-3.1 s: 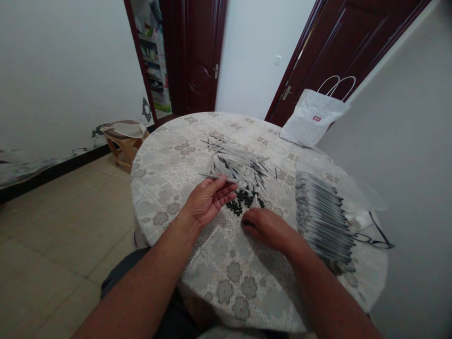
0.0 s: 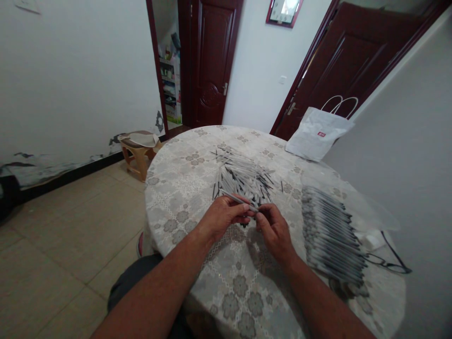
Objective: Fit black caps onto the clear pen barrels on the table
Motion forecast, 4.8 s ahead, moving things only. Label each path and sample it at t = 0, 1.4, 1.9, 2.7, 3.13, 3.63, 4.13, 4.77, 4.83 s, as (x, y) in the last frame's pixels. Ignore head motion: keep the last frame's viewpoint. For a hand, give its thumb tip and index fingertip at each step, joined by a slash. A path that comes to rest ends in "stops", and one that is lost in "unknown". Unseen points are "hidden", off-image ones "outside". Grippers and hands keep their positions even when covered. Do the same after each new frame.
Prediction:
clear pen barrel: (238, 200) (244, 201) (293, 196) (247, 197) (240, 202) (238, 202) (243, 205) (335, 202) (332, 201)
left hand: (252, 208)/(250, 204) (258, 212)/(258, 211) (258, 232)/(259, 232) (225, 186)/(226, 185) (227, 187)/(227, 185) (229, 187)/(227, 185) (242, 197)/(239, 194) (221, 188)/(218, 189) (219, 190)/(214, 192)
right hand: (259, 214)/(257, 215) (264, 212)/(263, 212) (295, 196)/(293, 195) (269, 209)/(264, 203) (254, 217)/(250, 209) (251, 215)/(246, 214) (250, 218)/(247, 218) (332, 204)/(327, 201) (335, 203)/(330, 201)

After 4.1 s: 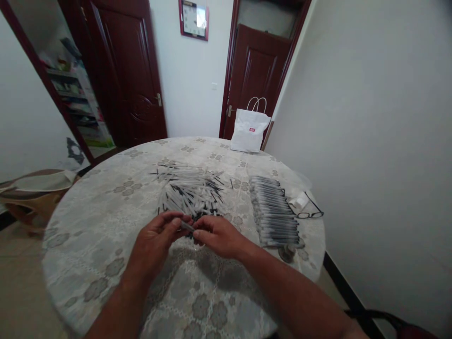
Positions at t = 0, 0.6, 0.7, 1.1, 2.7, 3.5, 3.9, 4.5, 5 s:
clear pen barrel: (185, 225) (269, 186) (268, 185) hidden hidden hidden hidden hidden hidden
clear pen barrel: hidden hidden hidden hidden (166, 227) (146, 224) (145, 222) (145, 223) (168, 225)
thin pen refill: hidden hidden hidden hidden hidden (196, 225) (187, 217) (182, 219) hidden
small black cap: (143, 274) (143, 274) (143, 274) (134, 265) (167, 255) stops
left hand: (180, 218)/(180, 214) (156, 217)/(155, 218) (155, 220)/(153, 223) (144, 272)/(142, 261) (170, 227)/(171, 231) (150, 217)/(148, 220) (148, 216)/(146, 221) (147, 217)/(146, 221) (176, 224)/(175, 224)
right hand: (194, 236)/(193, 237) (268, 188)/(265, 187) (270, 186)/(268, 186) unknown

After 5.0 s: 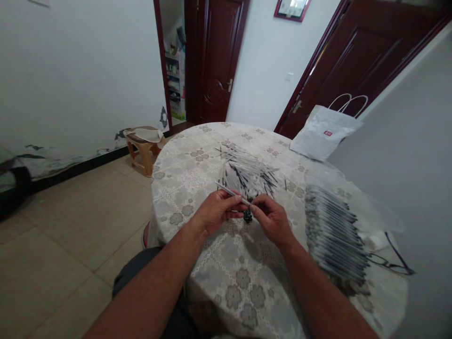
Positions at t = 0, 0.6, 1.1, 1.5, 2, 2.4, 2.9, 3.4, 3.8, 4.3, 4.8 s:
clear pen barrel: (234, 194) (217, 184) (217, 185) (225, 189) (230, 191) (231, 192) (233, 193) stops
small black cap: (227, 218) (227, 218) (232, 216) (248, 198) (248, 197) (247, 199) (251, 200) stops
left hand: (242, 197)/(239, 196) (226, 183)/(225, 186) (227, 184)/(226, 186) (235, 189)/(233, 190) (239, 193)/(237, 191) (241, 195)/(238, 192) (243, 197)/(240, 194) (245, 198)/(242, 196) stops
right hand: (252, 207)/(253, 210) (239, 215)/(234, 210) (236, 220)/(232, 218) (251, 202)/(251, 195) (249, 202)/(251, 199) (249, 202)/(250, 199) (256, 200)/(250, 212) (256, 203)/(252, 215) stops

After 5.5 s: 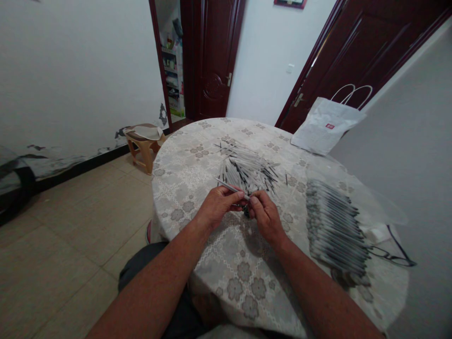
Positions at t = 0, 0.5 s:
clear pen barrel: (233, 189) (278, 184)
left hand: (246, 194)/(243, 194) (226, 176)/(226, 180)
right hand: (253, 198)/(251, 207) (278, 183)/(280, 184)

